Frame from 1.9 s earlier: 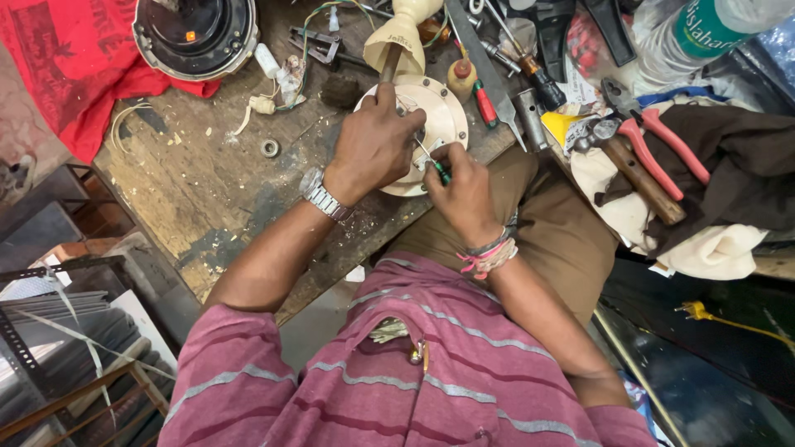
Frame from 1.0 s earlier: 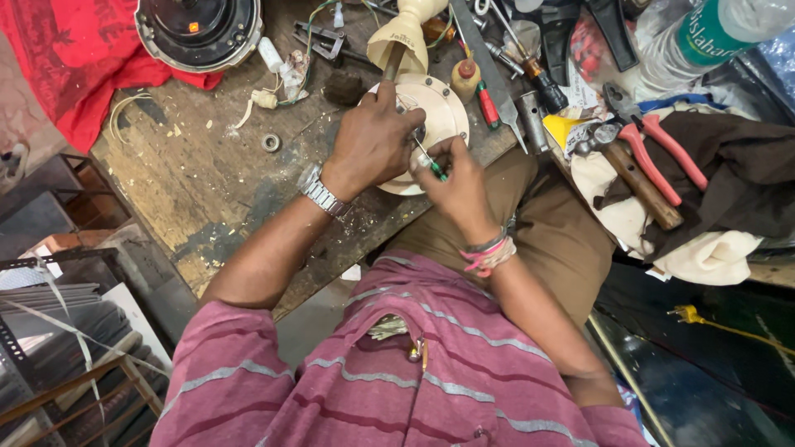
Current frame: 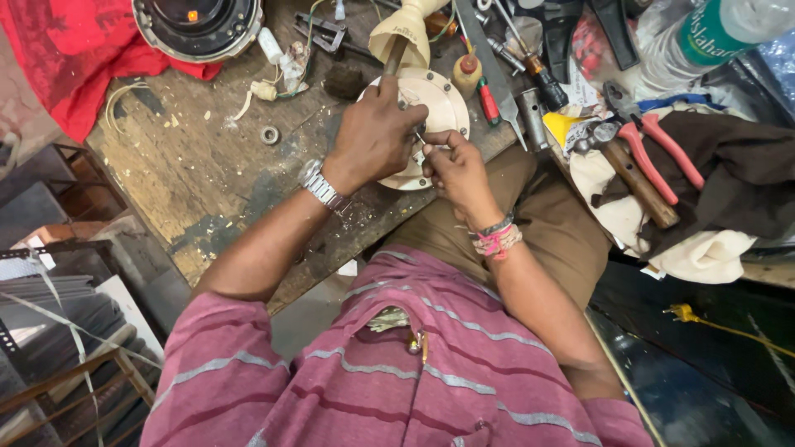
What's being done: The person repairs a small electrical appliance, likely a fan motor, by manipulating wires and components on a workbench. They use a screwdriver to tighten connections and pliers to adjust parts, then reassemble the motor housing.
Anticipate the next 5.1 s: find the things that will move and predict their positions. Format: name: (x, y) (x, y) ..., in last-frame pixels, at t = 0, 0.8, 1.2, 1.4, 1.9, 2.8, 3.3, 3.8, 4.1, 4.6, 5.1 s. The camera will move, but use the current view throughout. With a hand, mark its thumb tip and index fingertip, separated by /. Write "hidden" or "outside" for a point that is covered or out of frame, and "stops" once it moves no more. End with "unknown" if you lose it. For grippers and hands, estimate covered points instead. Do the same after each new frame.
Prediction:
small green-handled screwdriver: (426, 147) (449, 100) (456, 107) (456, 110) (458, 114) hidden hidden hidden hidden (472, 147) (441, 160)
left hand: (407, 133)/(420, 116) (395, 136)/(393, 47) (415, 136)/(416, 92) (415, 123)/(416, 103) (409, 144)/(411, 131) (406, 134)/(408, 59) (399, 138)/(412, 65) (405, 139)/(435, 98) (409, 141)/(433, 111) stops
right hand: (428, 152)/(425, 144) (418, 104)/(420, 100) (429, 118)/(424, 109) (428, 123)/(422, 114) (426, 134)/(422, 123) (433, 125)/(453, 104) (429, 124)/(452, 105) (427, 124)/(453, 111) (432, 120)/(455, 107) (454, 155)/(459, 122) (439, 174)/(439, 145)

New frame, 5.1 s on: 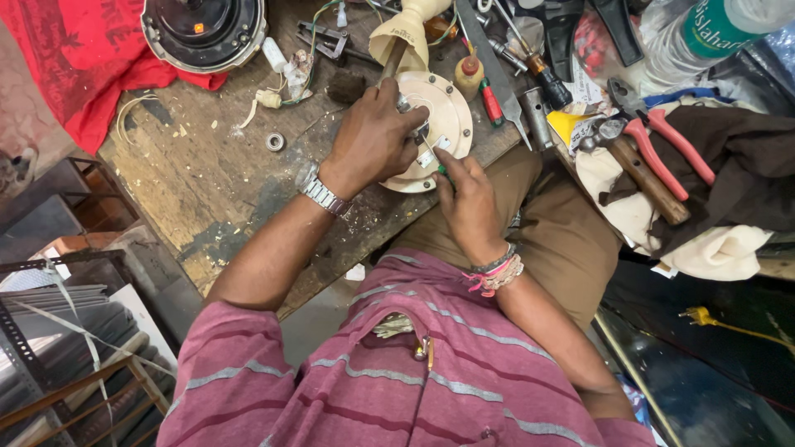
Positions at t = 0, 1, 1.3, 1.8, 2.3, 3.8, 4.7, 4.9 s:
small green-handled screwdriver: (439, 163) (428, 159) (438, 164) (428, 154) stops
right hand: (437, 177)/(436, 148) (431, 163)/(426, 152) (434, 165)/(441, 158) (432, 161)/(436, 156) (433, 165)/(433, 153) (431, 168)/(433, 151) (425, 169)/(428, 150) (423, 167)/(424, 147)

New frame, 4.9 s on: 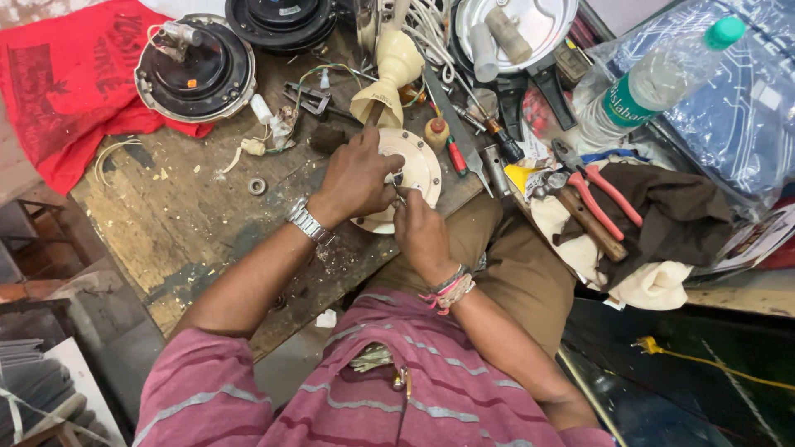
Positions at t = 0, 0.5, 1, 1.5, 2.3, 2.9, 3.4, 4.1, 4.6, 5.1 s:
small green-handled screwdriver: (400, 196) (400, 191) (429, 175) (418, 171) (480, 238) (477, 237) (472, 238) (415, 219) hidden hidden
fan downrod with cream canopies and wires: (385, 87) (385, 87) (385, 87) (385, 87) (385, 87) (380, 89) (398, 75) (307, 72) (328, 66) (321, 67)
left hand: (389, 189)/(399, 167) (391, 189)/(400, 161) (380, 187)/(387, 128) (378, 188)/(383, 127) (340, 137)/(332, 126) (371, 123)/(359, 129) (371, 121)/(364, 114) (352, 116)/(349, 102) (358, 124)/(350, 92) (329, 118)/(322, 94)
right hand: (400, 207)/(401, 190) (396, 198)/(393, 187) (411, 182)/(409, 186) (400, 178)/(405, 189) (461, 236)/(460, 234) (460, 236)/(459, 235) (453, 231)/(456, 225) (396, 218)/(401, 192) (395, 224)/(395, 205) (393, 225)/(395, 204)

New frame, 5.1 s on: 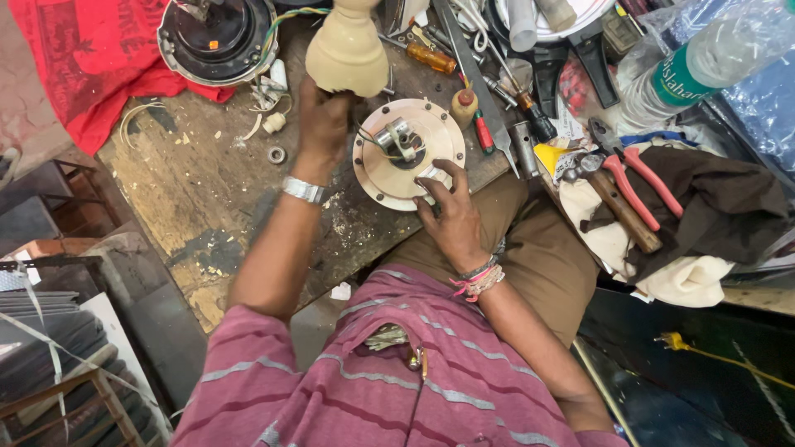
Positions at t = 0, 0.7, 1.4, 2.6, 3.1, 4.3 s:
fan downrod with cream canopies and wires: (349, 25) (384, 45) (390, 86) (395, 95) stops
left hand: (355, 83)/(348, 57) (380, 94)/(396, 79) (415, 136)/(396, 93) (314, 163)/(309, 144) (275, 244)/(270, 239) (400, 197)/(400, 180)
right hand: (417, 201)/(419, 179) (413, 201)/(419, 179) (414, 201)/(419, 180) (472, 182)/(472, 147) (473, 192)/(475, 168) (421, 191)/(416, 185)

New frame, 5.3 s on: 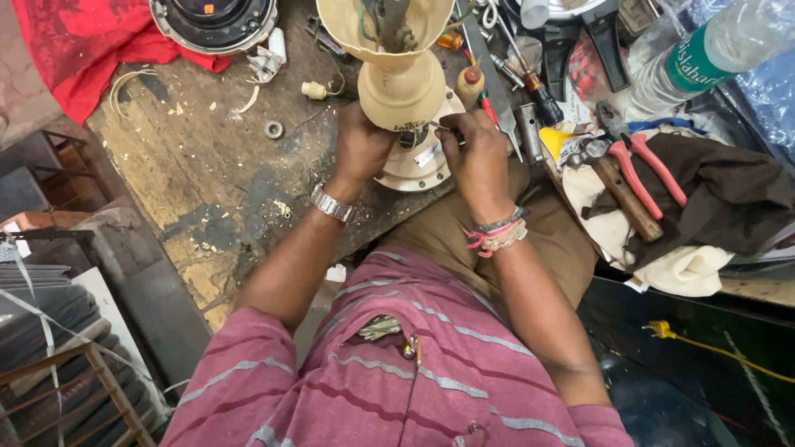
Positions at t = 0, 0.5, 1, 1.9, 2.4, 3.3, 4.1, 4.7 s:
fan downrod with cream canopies and wires: (397, 62) (393, 61) (396, 65) (397, 74) (400, 70) (388, 71) (394, 81) (404, 86)
right hand: (441, 132)/(446, 123) (427, 126)/(432, 119) (425, 132)/(421, 114) (432, 127)/(438, 131) (433, 131)/(438, 120) (434, 121)/(434, 107) (424, 137)/(432, 131) (440, 141)/(444, 115)

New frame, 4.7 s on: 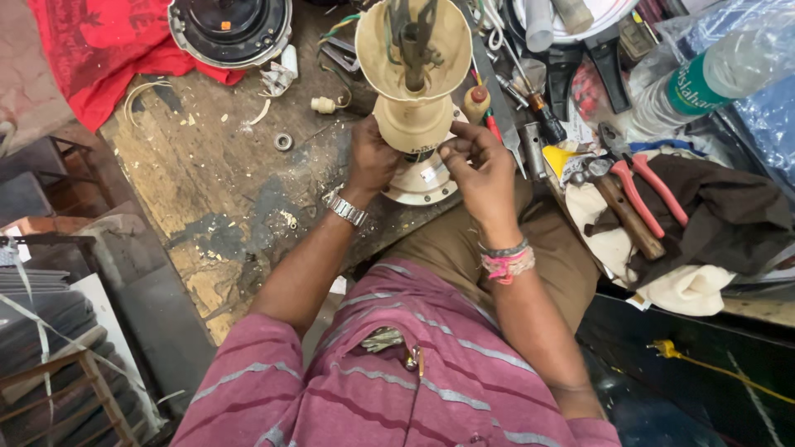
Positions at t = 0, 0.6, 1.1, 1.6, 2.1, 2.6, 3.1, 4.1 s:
fan downrod with cream canopies and wires: (414, 99) (397, 97) (413, 86) (478, 94) (407, 115) (409, 98) (402, 86) (404, 90)
round cream fan motor: (419, 156) (418, 152) (420, 152) (461, 142) (415, 162) (422, 153) stops
left hand: (413, 134)/(416, 119) (407, 145)/(411, 103) (417, 144)/(416, 85) (462, 136)/(467, 116) (414, 150)/(412, 122) (418, 135)/(414, 111) stops
right hand: (446, 153)/(451, 128) (448, 107)/(436, 73) (466, 152)/(462, 139) (324, 211)/(317, 203) (312, 245)/(303, 238) (341, 245)/(332, 238) (443, 145)/(456, 139) (426, 147)/(433, 135)

